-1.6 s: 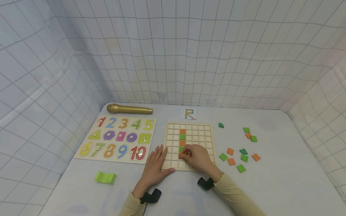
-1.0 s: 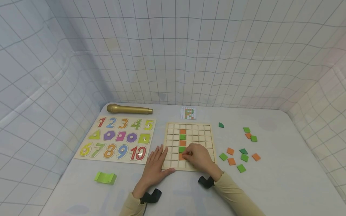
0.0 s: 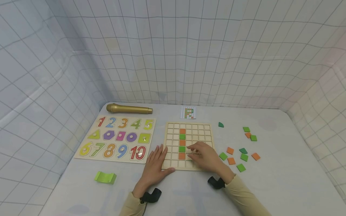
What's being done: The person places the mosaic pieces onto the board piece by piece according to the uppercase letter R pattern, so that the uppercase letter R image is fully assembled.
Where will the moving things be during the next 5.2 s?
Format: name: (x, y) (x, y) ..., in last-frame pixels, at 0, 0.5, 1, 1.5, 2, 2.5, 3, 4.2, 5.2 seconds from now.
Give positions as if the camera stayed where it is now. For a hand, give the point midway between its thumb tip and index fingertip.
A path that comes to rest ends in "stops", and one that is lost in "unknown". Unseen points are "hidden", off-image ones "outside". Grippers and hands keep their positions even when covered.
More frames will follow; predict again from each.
light green square tile: (223, 156) (223, 156) (223, 156) (222, 157) (223, 156) (223, 156) (223, 156) (192, 160) (181, 164)
right hand: (182, 152) (205, 146) (216, 147) (216, 152) (216, 156) (217, 157) (217, 156) (187, 162) (176, 163)

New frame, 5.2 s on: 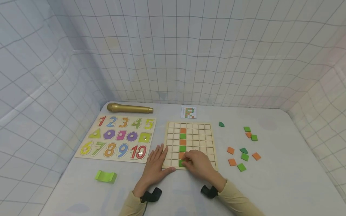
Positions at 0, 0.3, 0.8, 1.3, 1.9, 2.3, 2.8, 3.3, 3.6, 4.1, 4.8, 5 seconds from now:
right hand: (177, 162) (177, 161) (178, 163) (180, 163) (213, 132) (236, 122) (242, 124) (242, 128) stops

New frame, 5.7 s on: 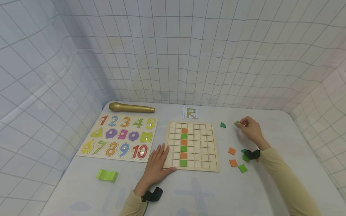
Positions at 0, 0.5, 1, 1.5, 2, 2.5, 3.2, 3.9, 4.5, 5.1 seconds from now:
light green square tile: (237, 123) (209, 125) (192, 129) stops
right hand: (233, 124) (204, 126) (188, 129) (186, 130) (187, 131) (188, 130) (210, 133) (222, 143) (224, 148) (225, 151)

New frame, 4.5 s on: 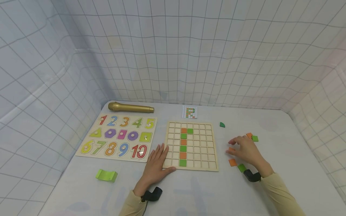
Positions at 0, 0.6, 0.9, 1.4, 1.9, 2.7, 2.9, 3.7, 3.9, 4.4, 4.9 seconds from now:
orange square tile: (231, 150) (231, 150) (231, 150) (231, 150) (229, 148) (198, 129) (197, 130) stops
right hand: (223, 148) (225, 151) (225, 151) (225, 151) (221, 149) (193, 130) (191, 131) (191, 131) (191, 131) (191, 131) (195, 124)

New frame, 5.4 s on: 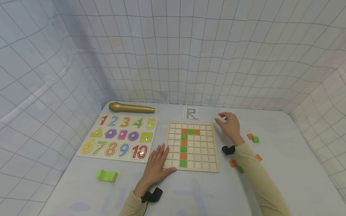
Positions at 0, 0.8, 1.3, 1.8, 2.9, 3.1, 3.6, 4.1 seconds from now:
dark green quarter-circle tile: (223, 125) (223, 125) (223, 125) (222, 125) (212, 128) (207, 130) (203, 132) (203, 132)
right hand: (211, 117) (217, 122) (217, 125) (216, 126) (207, 129) (202, 131) (198, 132) (198, 133)

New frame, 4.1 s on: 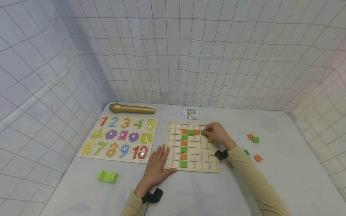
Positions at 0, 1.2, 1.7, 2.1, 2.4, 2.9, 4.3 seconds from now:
right hand: (198, 133) (200, 132) (217, 123) (237, 122) (244, 124) (250, 131) (249, 140)

